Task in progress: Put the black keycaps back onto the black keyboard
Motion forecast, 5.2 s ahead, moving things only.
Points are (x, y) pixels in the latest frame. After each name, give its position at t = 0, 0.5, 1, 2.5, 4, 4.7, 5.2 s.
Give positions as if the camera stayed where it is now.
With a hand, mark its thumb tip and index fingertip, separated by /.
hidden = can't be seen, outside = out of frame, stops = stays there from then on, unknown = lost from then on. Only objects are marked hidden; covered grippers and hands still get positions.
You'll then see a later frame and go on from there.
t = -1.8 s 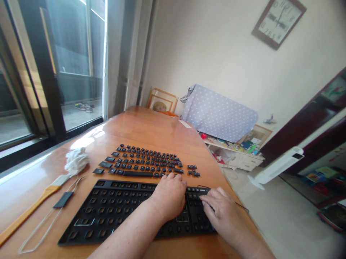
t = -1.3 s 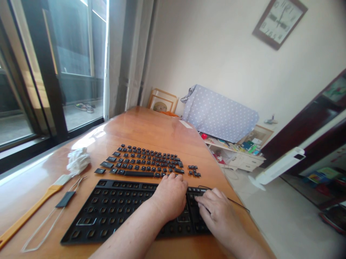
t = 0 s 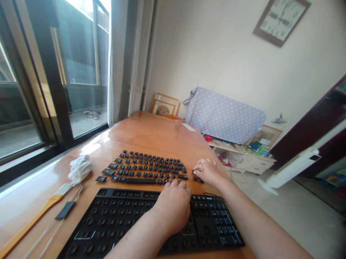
small black keycap: (194, 171) (197, 179) (200, 212) (198, 211) (200, 212) (197, 212) hidden
right hand: (196, 171)/(194, 172) (201, 182)/(198, 181) (204, 214)/(200, 212) (202, 213)/(202, 222) (205, 211)/(198, 211) (203, 215)/(198, 213) (208, 224)/(197, 208)

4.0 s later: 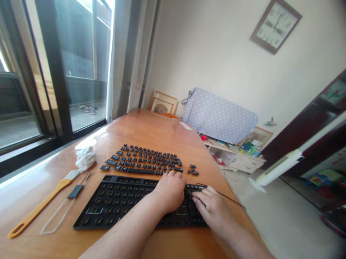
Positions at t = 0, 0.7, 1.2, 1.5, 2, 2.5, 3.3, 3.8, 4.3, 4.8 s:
small black keycap: (191, 166) (191, 166) (191, 166) (191, 166) (191, 166) (191, 166) (191, 166) (191, 165) (193, 173) (196, 185)
right hand: (196, 197)/(191, 198) (194, 201)/(190, 200) (198, 208)/(190, 196) (196, 205)/(189, 197) (202, 207)/(192, 199) (201, 206)/(191, 201) (201, 167)/(198, 167) (192, 165)/(191, 165) unknown

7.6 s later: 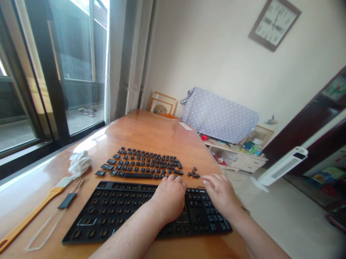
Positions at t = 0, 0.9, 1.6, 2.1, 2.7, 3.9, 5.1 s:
small black keycap: (195, 169) (200, 172) (202, 203) (202, 202) (201, 203) (204, 200) (201, 202)
right hand: (205, 182)/(201, 180) (202, 174)/(200, 174) (205, 205)/(201, 205) (209, 212)/(201, 202) (205, 209)/(201, 204) (204, 199)/(205, 205) (205, 205)/(201, 204)

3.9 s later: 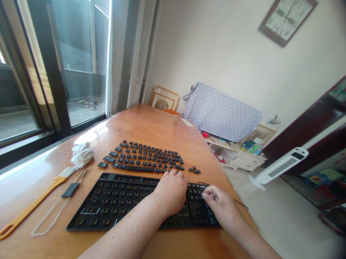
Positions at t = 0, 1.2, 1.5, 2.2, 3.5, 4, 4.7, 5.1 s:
left hand: (185, 191)/(183, 189) (185, 192)/(184, 189) (185, 192)/(184, 189) (185, 193)/(184, 189) (185, 190)/(183, 189) (185, 191)/(184, 189) (188, 193)/(190, 195) (192, 182)/(190, 185)
right hand: (203, 194)/(205, 200) (205, 199)/(201, 199) (207, 199)/(202, 201) (205, 199)/(201, 201) (212, 211)/(200, 199) (212, 212)/(200, 199) (239, 216)/(230, 206) (237, 212)/(227, 204)

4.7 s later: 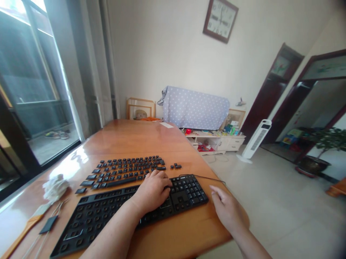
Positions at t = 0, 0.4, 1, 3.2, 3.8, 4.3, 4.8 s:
small black keycap: (176, 164) (176, 164) (176, 164) (172, 168) (178, 201) (178, 207) (178, 207)
left hand: (168, 189)/(172, 190) (169, 178)/(169, 182) (153, 191)/(154, 190) unknown
right hand: (215, 192)/(210, 187) (213, 189)/(207, 187) (213, 187)/(208, 194) (173, 168)/(172, 169) (181, 201)/(180, 201) (182, 207)/(179, 208) (182, 205)/(179, 209)

